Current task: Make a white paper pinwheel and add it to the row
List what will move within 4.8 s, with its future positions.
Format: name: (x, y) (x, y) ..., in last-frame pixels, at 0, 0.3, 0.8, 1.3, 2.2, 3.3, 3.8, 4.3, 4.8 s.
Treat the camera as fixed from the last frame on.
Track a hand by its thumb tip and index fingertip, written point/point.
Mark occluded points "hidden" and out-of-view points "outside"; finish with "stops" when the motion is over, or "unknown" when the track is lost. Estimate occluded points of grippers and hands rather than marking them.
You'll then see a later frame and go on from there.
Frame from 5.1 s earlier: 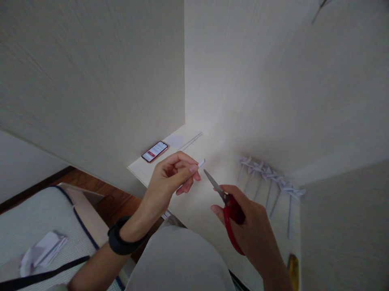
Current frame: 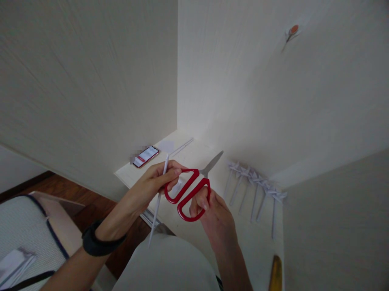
red-handled scissors: (199, 178) (200, 178) (200, 177) (199, 179) (202, 182) (219, 189) (219, 197) (207, 198) (205, 199)
rolled white paper stick: (159, 199) (159, 200) (158, 203) (156, 202) (160, 213) (163, 191) (167, 168) (171, 166) (172, 168)
left hand: (185, 171)/(176, 185) (185, 172)/(175, 187) (185, 173)/(181, 183) (181, 172)/(174, 182) (185, 177)/(180, 186) (163, 162)/(191, 165) (171, 169)/(172, 169) stops
right hand: (210, 187)/(204, 210) (211, 188)/(205, 212) (212, 186)/(209, 212) (214, 189)/(210, 215) unknown

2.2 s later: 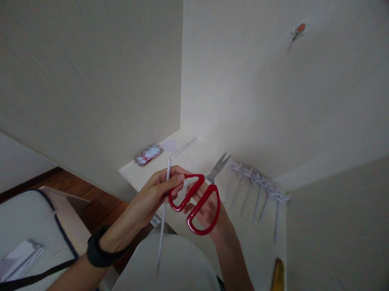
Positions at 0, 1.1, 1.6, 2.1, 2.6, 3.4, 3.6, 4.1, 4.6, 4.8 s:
red-handled scissors: (205, 183) (215, 190) (214, 197) (205, 197) (205, 199) (208, 201) (208, 202) (206, 201) stops
rolled white paper stick: (164, 212) (168, 190) (172, 167) (176, 166) (176, 168) (178, 171) (177, 171) (177, 170) (177, 169) (155, 153)
left hand: (189, 177)/(184, 186) (168, 162)/(195, 165) (175, 169)/(177, 169) (177, 169)/(175, 171) (176, 170)/(175, 171) (178, 172)/(176, 175) (177, 171)/(176, 176) (177, 171)/(174, 176) (177, 171)/(176, 173) (158, 160)/(157, 164)

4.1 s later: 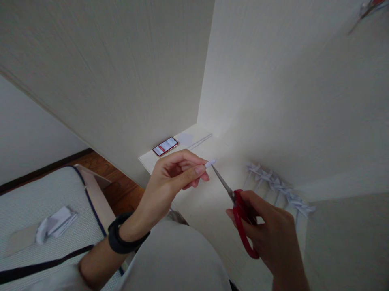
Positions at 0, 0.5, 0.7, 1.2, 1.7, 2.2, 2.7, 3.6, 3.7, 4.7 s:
red-handled scissors: (235, 201) (233, 201) (236, 203) (214, 197) (210, 191) (212, 193) stops
rolled white paper stick: (207, 165) (207, 164) (187, 146) (201, 159) (187, 153) (180, 152) (183, 154) (185, 156) (190, 159) (197, 162)
white paper pinwheel head: (197, 179) (197, 179) (197, 179) (197, 179) (197, 179) (197, 179) (202, 175) (213, 164) (216, 167) (237, 179)
left hand: (208, 166)/(205, 171) (207, 167)/(206, 168) (189, 153)/(188, 157) (199, 160)/(203, 165) (189, 155)/(182, 169) (182, 154)/(176, 166) (185, 156)/(178, 167) (192, 160)/(190, 160) (204, 166)/(197, 159) (201, 169)/(207, 170)
right hand: (227, 204)/(236, 211) (232, 202)/(233, 208) (234, 206)/(235, 209) (215, 198)/(216, 196) (208, 194)/(211, 189) (203, 184)/(205, 182) unknown

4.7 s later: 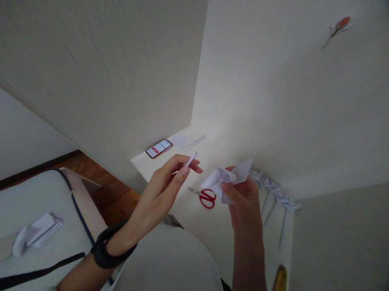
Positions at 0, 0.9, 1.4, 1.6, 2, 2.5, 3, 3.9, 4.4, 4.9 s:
rolled white paper stick: (189, 162) (201, 178) (202, 185) (204, 193) (212, 214) (213, 212) (209, 187) (209, 186) hidden hidden
white paper pinwheel head: (227, 178) (220, 205) (213, 218) (219, 232) (220, 263) (222, 259) (222, 219) (221, 202) (213, 180) (214, 183)
left hand: (192, 169)/(198, 170) (202, 178)/(208, 184) (201, 184)/(215, 183) (197, 190)/(220, 188) (196, 208)/(229, 206) (202, 205)/(234, 206) (200, 187)/(221, 188) (203, 189)/(219, 188) (207, 186)/(212, 182) (204, 181)/(206, 185)
right hand: (217, 183)/(223, 175) (205, 210)/(213, 196) (213, 218)/(213, 205) (228, 227)/(214, 219) (234, 240)/(209, 245) (235, 241)/(209, 242) (213, 219)/(212, 207) (209, 207)/(214, 198) (207, 188)/(214, 171) (206, 194)/(214, 168)

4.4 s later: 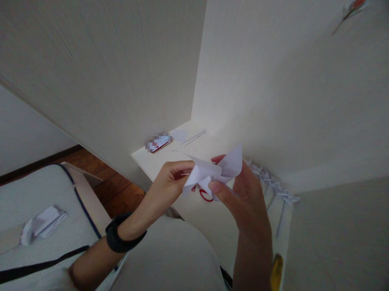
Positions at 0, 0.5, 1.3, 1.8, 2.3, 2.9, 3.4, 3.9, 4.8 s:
rolled white paper stick: hidden hidden hidden (148, 188) (175, 189) (200, 190) (201, 189) (198, 190) (197, 189)
white paper pinwheel head: (213, 173) (214, 176) (215, 176) (215, 173) (215, 167) (202, 149) (201, 147) (196, 154) (205, 140)
left hand: (207, 178)/(212, 175) (203, 173)/(205, 177) (199, 173)/(209, 176) (202, 175)/(212, 174) (209, 178)/(213, 178) (205, 176)/(206, 169) (193, 154)/(200, 157) (194, 153)/(195, 158) (199, 180)/(197, 180)
right hand: (206, 180)/(214, 164) (206, 186)/(213, 161) (206, 186)/(210, 165) (211, 178)/(215, 171) (214, 168)/(215, 161) (208, 190)/(203, 189) (200, 196)/(200, 197) (198, 198)/(199, 200) (194, 194)/(194, 196)

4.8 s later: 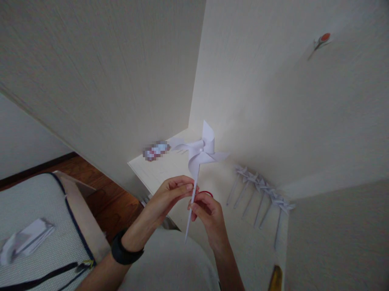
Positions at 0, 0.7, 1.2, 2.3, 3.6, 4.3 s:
rolled white paper stick: (193, 198) (193, 204) (200, 202) (198, 203) (204, 197) (219, 183)
white paper pinwheel head: (202, 150) (210, 165) (228, 177) (222, 173) (218, 167) (233, 161)
left hand: (195, 189)/(194, 189) (200, 198)/(197, 197) (203, 204)/(203, 200) (202, 203)/(200, 202) (210, 196)/(209, 197) (217, 190)/(216, 188)
right hand: (191, 203)/(190, 205) (189, 213)/(189, 213) (191, 211)/(188, 212) (184, 218)/(186, 218) (199, 208)/(198, 208) (213, 192)/(213, 190)

